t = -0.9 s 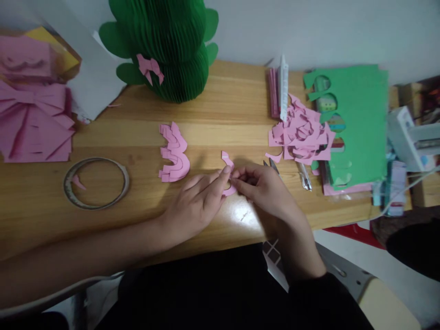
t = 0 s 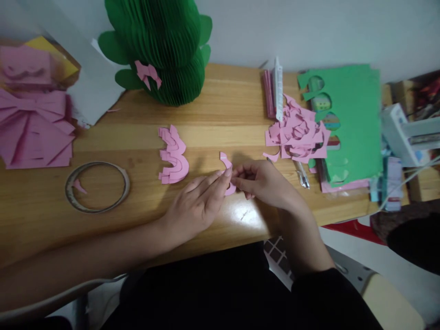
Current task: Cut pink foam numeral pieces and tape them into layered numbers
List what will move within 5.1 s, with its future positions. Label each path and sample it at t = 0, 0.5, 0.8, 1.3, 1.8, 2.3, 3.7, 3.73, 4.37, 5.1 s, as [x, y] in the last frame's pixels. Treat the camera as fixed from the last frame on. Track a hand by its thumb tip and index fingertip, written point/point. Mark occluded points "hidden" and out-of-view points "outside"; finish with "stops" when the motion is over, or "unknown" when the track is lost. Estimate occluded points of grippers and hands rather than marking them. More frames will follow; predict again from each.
left hand: [221, 192]/[232, 170] [221, 191]/[232, 170] [220, 191]/[232, 169] [222, 192]/[237, 174] [219, 191]/[234, 175] [221, 191]/[236, 177] [222, 191]/[236, 168] [222, 191]/[236, 168] [219, 194]/[236, 177] [219, 199]/[232, 185]
right hand: [229, 180]/[233, 185] [230, 179]/[230, 186] [230, 179]/[233, 186] [233, 180]/[232, 186] [232, 182]/[232, 185] [234, 182]/[233, 186] [229, 179]/[229, 183] [229, 179]/[229, 183] [237, 189]/[229, 179] [244, 187]/[237, 187]

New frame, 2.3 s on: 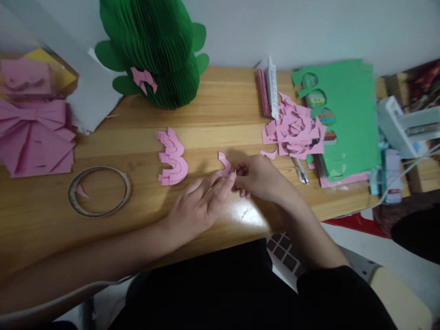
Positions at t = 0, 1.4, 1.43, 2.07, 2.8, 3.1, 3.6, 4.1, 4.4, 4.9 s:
pink numeral 3 cutout: [227, 171] [226, 171] [226, 171] [227, 170] [232, 179] [232, 179] [232, 179] [226, 175] stops
left hand: [221, 191]/[235, 175] [222, 190]/[234, 167] [222, 190]/[234, 166] [219, 193]/[235, 175] [218, 198]/[231, 183] [223, 208]/[237, 194] [210, 206]/[223, 200] [215, 211]/[220, 198] stops
right hand: [234, 181]/[232, 185] [228, 178]/[229, 182] [228, 178]/[229, 183] [236, 188]/[229, 178] [243, 185]/[236, 186] [243, 190]/[238, 198] [242, 192]/[240, 198] [229, 193]/[225, 195] [226, 192]/[224, 197] [225, 192]/[225, 197]

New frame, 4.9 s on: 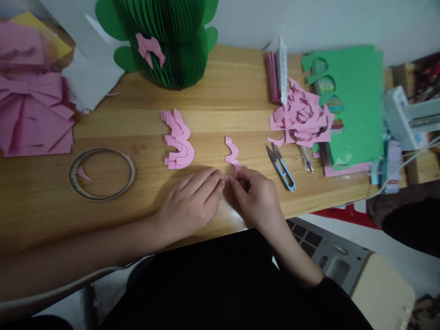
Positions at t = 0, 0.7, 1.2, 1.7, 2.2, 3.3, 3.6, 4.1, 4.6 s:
thin roll of white tape: [102, 174] [102, 174] [102, 174] [102, 174] [102, 174] [102, 174] [102, 174] [109, 167] [104, 177]
pink numeral 3 cutout: [232, 159] [232, 159] [233, 158] [233, 159] [234, 160] [236, 167] [238, 164] stops
left hand: [220, 194]/[225, 184] [219, 192]/[224, 181] [218, 192]/[223, 181] [220, 194]/[225, 182] [223, 199]/[227, 179] [175, 161]/[173, 150] [181, 163]/[180, 152] [145, 167]/[142, 160] [108, 193]/[102, 189]
right hand: [231, 178]/[230, 184] [230, 179]/[230, 184] [230, 179]/[232, 184] [233, 178]/[241, 185] [251, 176]/[242, 177] [233, 166]/[238, 170] [238, 159]/[241, 168] [292, 172]/[287, 168] [282, 176]/[281, 163]

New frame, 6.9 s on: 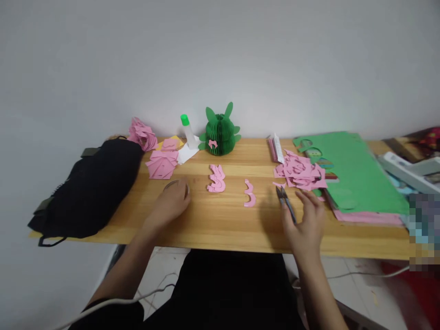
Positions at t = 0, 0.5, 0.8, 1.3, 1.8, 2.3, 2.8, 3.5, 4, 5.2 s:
thin roll of white tape: [176, 193] [225, 232] [238, 249] [247, 250] [256, 205] [256, 200] [254, 204] [254, 204] [254, 204] [184, 178]
blue-handled thread snips: [286, 204] [286, 204] [286, 204] [283, 203] [286, 205] [282, 203] [274, 203] [274, 203] [274, 203] [275, 209]
left hand: [188, 196]/[190, 191] [223, 236]/[226, 200] [236, 249]/[241, 215] [251, 245]/[248, 224] [262, 196]/[258, 185] [266, 199]/[267, 188] [264, 206]/[269, 192] [264, 207]/[270, 191] [262, 207]/[269, 190] [195, 193]/[205, 178]
right hand: [286, 204]/[294, 191] [239, 226]/[233, 208] [247, 239]/[238, 226] [274, 214]/[276, 198] [289, 210]/[283, 208] [286, 191]/[286, 215] [273, 191]/[279, 217] [273, 191]/[281, 218] [272, 191]/[282, 218] [274, 203]/[275, 209]

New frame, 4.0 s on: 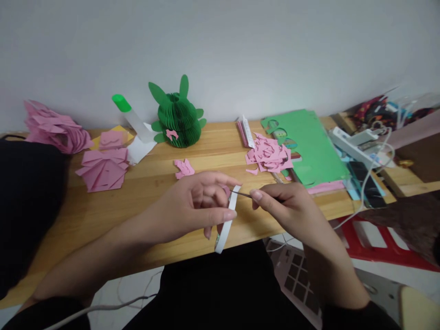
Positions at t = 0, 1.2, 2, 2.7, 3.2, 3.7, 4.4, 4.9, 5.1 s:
thin roll of white tape: [227, 220] [128, 192] [129, 201] stops
blue-handled thread snips: [249, 196] [251, 200] [255, 203] [246, 195] [247, 194] [237, 202] [234, 199] stops
small white tape piece: hidden [234, 193] [224, 201] [231, 200] [232, 199] [226, 188] stops
left hand: [237, 216]/[243, 191] [156, 204]/[165, 184] [223, 203]/[222, 207] [228, 202]/[231, 204] [229, 201]/[229, 207] [224, 190]/[225, 192] [226, 192]/[227, 195] stops
right hand: [246, 192]/[259, 215] [249, 202]/[250, 204] [260, 196]/[250, 217] [234, 203]/[234, 205] [234, 202]/[234, 203] [244, 200]/[230, 214] [237, 198]/[229, 215] [238, 198]/[232, 217] [238, 198]/[234, 218]

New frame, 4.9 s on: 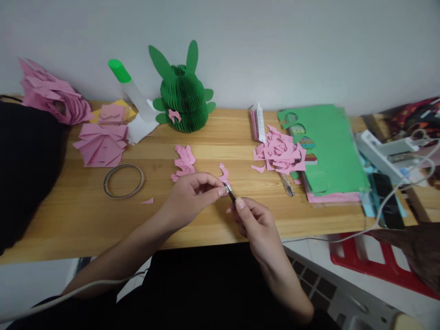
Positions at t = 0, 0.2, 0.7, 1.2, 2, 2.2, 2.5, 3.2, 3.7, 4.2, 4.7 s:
blue-handled thread snips: [232, 198] [232, 198] [234, 198] [238, 207] [246, 200] [258, 189] [271, 204] stops
pink numeral 3 cutout: hidden hidden hidden hidden hidden hidden hidden [185, 162] [189, 165] [214, 185] [221, 201]
small white tape piece: [227, 187] [227, 187] [225, 191] [223, 195] [211, 194] [209, 193] [204, 191] [201, 174] hidden hidden hidden
left hand: [224, 189]/[225, 194] [223, 190]/[224, 194] [223, 191]/[219, 196] [222, 190]/[226, 186] [211, 192]/[213, 176] [203, 187]/[200, 176] [199, 191]/[200, 182] [183, 171]/[185, 160] [182, 179]/[192, 164] [202, 205]/[206, 189] [212, 208]/[218, 184]
right hand: [236, 198]/[227, 216] [237, 198]/[229, 217] [236, 199]/[231, 217] [231, 210]/[230, 208] [240, 202]/[245, 201] [255, 193]/[261, 189] [238, 191]/[236, 190] [204, 173]/[205, 179] [223, 174]/[226, 171] [227, 184]/[228, 174] [227, 190]/[239, 172]

